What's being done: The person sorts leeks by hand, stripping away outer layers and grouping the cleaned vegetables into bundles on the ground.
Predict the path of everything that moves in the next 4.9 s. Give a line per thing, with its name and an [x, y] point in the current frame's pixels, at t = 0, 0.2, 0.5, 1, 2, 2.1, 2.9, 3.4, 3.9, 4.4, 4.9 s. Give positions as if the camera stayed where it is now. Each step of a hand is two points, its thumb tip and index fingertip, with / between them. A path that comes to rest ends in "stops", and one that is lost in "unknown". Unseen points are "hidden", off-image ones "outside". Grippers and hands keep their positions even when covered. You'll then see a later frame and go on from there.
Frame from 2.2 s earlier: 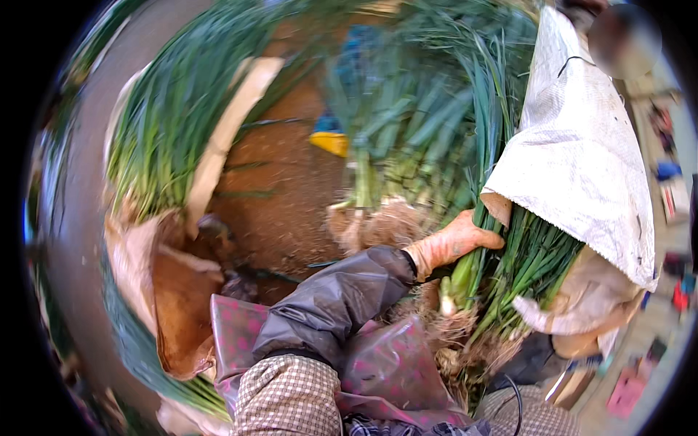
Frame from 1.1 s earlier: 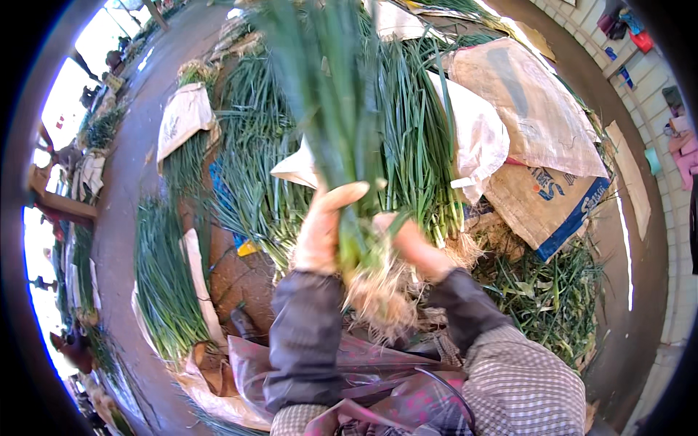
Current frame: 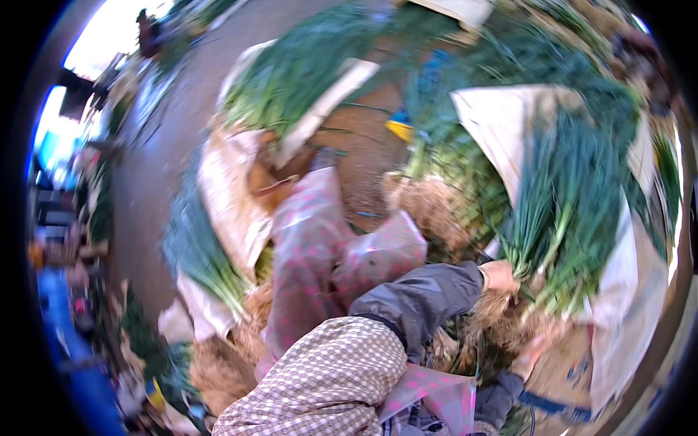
bunch of unpeeled leeks: [529, 223] [518, 177] stops
large bundle of leeks: [289, 74] [289, 74] [289, 74] [278, 86] [373, 134] [370, 138] [403, 132] [463, 152] [607, 244] [608, 238] [608, 238]
folded white sack: [322, 107] [322, 107] [322, 107] [307, 106] [319, 102] [310, 98] [399, 135] [561, 160] [574, 186] [516, 212] [516, 212]
brown and beige sack: [245, 191] [245, 191] [245, 191] [213, 181] [235, 194] stops
left hand: [518, 287]/[513, 275] [445, 196]/[439, 186] [304, 174]/[298, 169] [247, 144]/[239, 139] [310, 130]/[307, 122] [295, 132]/[281, 130] [304, 122]/[301, 123] [418, 134]/[417, 81] [563, 247]/[565, 246] [433, 155]/[420, 146] [391, 166]/[371, 156]
right hand: [544, 328]/[557, 317] [552, 328]/[562, 316] [448, 190]/[446, 185] [304, 134]/[308, 147] [485, 232]/[480, 237] [485, 240]/[482, 247] [465, 198]/[462, 190] [604, 141]/[586, 122] [627, 297]/[626, 294] [613, 280]/[626, 281] [401, 181]/[421, 179]

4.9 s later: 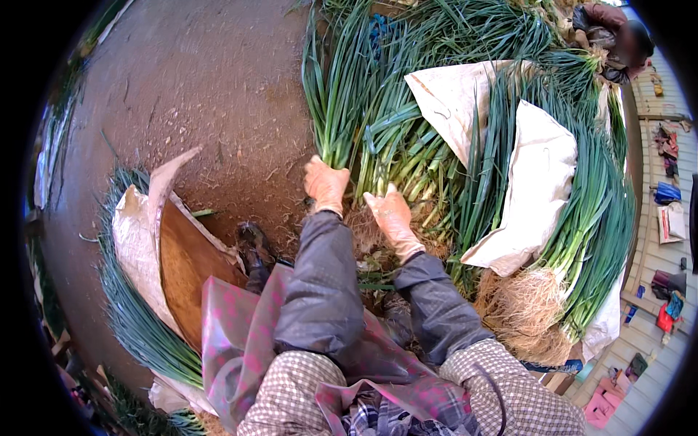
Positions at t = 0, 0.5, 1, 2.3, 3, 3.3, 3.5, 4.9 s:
bunch of unpeeled leeks: [344, 125] [359, 139] [633, 290] [566, 296] [589, 380] [589, 380] [589, 380] hidden
small bunch of peeled leeks: hidden hidden hidden hidden [489, 276] [468, 280] [486, 311] [486, 312]
left hand: [344, 173]/[315, 161] [361, 173]/[365, 170] [599, 280]/[606, 255] [495, 309]/[491, 289] [508, 340]/[507, 333] [484, 328]/[486, 324] [487, 360]/[493, 350] [478, 368]/[484, 355]
right hand: [363, 194]/[384, 184] [369, 191]/[363, 187] [575, 289]/[584, 261] [523, 343]/[530, 336] [503, 283]/[503, 283] [520, 342]/[517, 347] [505, 384]/[506, 386] [508, 333]/[500, 321]

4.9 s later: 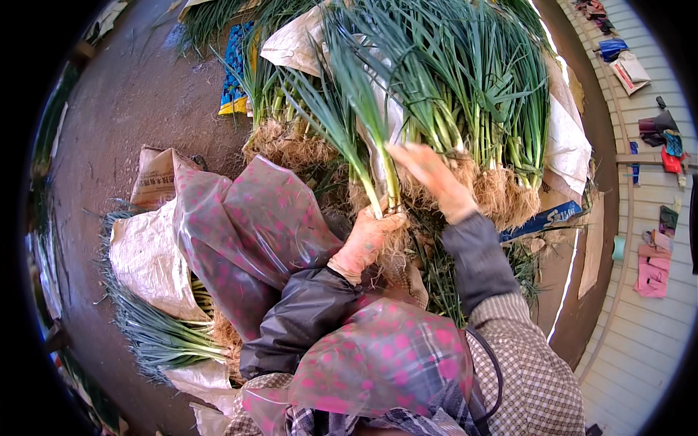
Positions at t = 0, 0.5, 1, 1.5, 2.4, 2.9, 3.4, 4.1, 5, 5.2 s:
small bunch of peeled leeks: [360, 147] [343, 144] [339, 149] [334, 152] [323, 144] [311, 155] [285, 178] [326, 156] [327, 160] [333, 160]
left hand: [400, 213]/[402, 199] [366, 190]/[371, 185] [363, 195]/[373, 193] [361, 193]/[360, 183] [345, 202]/[358, 197] [335, 198]/[351, 181] [340, 205]/[338, 199] [374, 208]/[368, 203] [373, 208]/[381, 199] [380, 211]/[378, 200]
right hand: [399, 156]/[396, 158] [530, 194]/[519, 189] [364, 144]/[362, 157] [441, 254]/[447, 246] [344, 197]/[338, 196] [395, 236]/[401, 235] [343, 165]/[352, 179] [378, 179]/[389, 184] [375, 169]/[369, 168] [377, 175]/[392, 184]

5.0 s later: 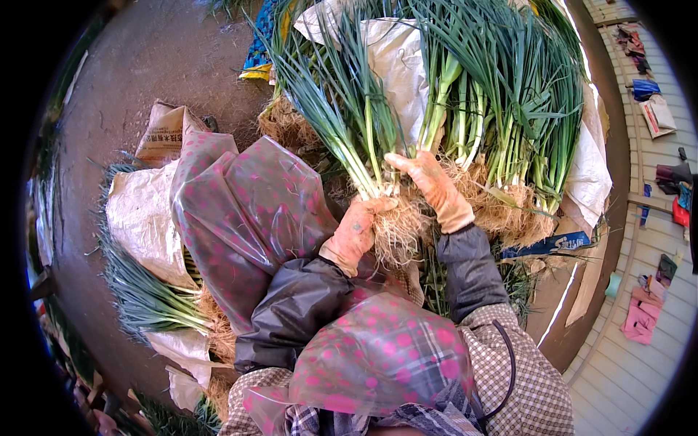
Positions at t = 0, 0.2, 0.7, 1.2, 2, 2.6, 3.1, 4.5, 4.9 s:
small bunch of peeled leeks: [349, 142] [354, 143] [346, 146] [338, 149] [332, 150] [346, 145] [328, 154] [309, 167] [324, 163]
left hand: [389, 202]/[398, 193] [394, 206]/[394, 193] [379, 200]/[392, 191] [386, 196]/[384, 184] [369, 188]/[380, 186] [383, 197]/[388, 190] [374, 193]/[372, 185] [361, 202]/[364, 192] [374, 197]/[385, 191]
right hand: [398, 161]/[391, 159] [397, 167]/[410, 179] [423, 173]/[418, 181] [377, 171]/[392, 174] [399, 173]/[398, 189] [417, 156]/[416, 164] [375, 166]/[376, 166] [393, 130]/[389, 146] [392, 160]/[397, 168]

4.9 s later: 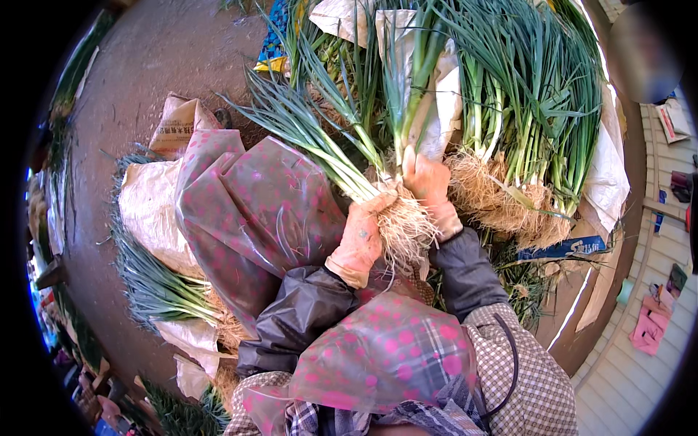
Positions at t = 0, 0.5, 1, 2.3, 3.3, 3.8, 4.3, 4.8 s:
small bunch of peeled leeks: [336, 158] [352, 156] [337, 153] [351, 150] [338, 149] [328, 162] [339, 150] [362, 155]
left hand: [387, 194]/[398, 188] [371, 207]/[386, 197] [368, 201]/[381, 194] [378, 197]/[393, 192] [355, 206]/[371, 191] [353, 233]/[369, 216] [388, 206]/[393, 192] [402, 209]/[415, 196]
right hand: [407, 157]/[412, 164] [416, 131]/[389, 130] [416, 238]/[410, 245] [475, 298]/[487, 294] [386, 168]/[385, 157] [466, 296]/[472, 291] [392, 105]/[408, 103] [427, 114]/[408, 121]

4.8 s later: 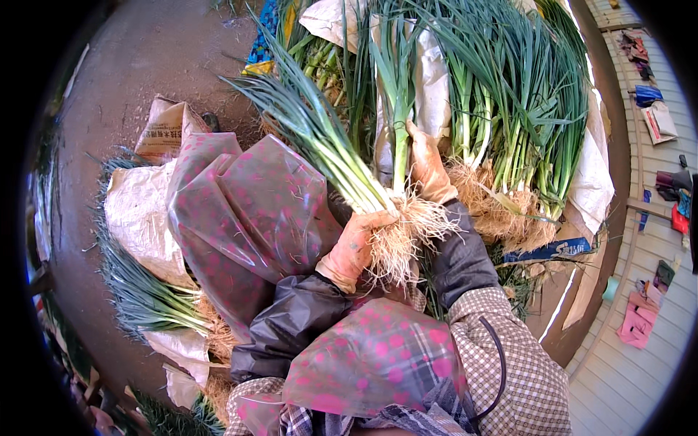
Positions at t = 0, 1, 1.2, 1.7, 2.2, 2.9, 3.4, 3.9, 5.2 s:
small bunch of peeled leeks: [351, 163] [342, 156] [352, 152] [356, 159] [377, 169] [379, 182] [368, 166] [324, 179] [339, 165]
left hand: [392, 218]/[404, 204] [362, 208]/[380, 202] [368, 214]/[388, 200] [366, 220]/[386, 209] [402, 234]/[415, 220] [394, 248]/[409, 239] [362, 234]/[389, 230] [369, 271]/[380, 259] [365, 214]/[385, 212]
right hand: [415, 122]/[396, 129] [428, 210]/[416, 219] [476, 267]/[474, 268] [402, 171]/[383, 179] [421, 216]/[417, 205] [425, 202]/[414, 213] [388, 235]/[388, 236] [340, 225]/[354, 170] [448, 240]/[435, 242]

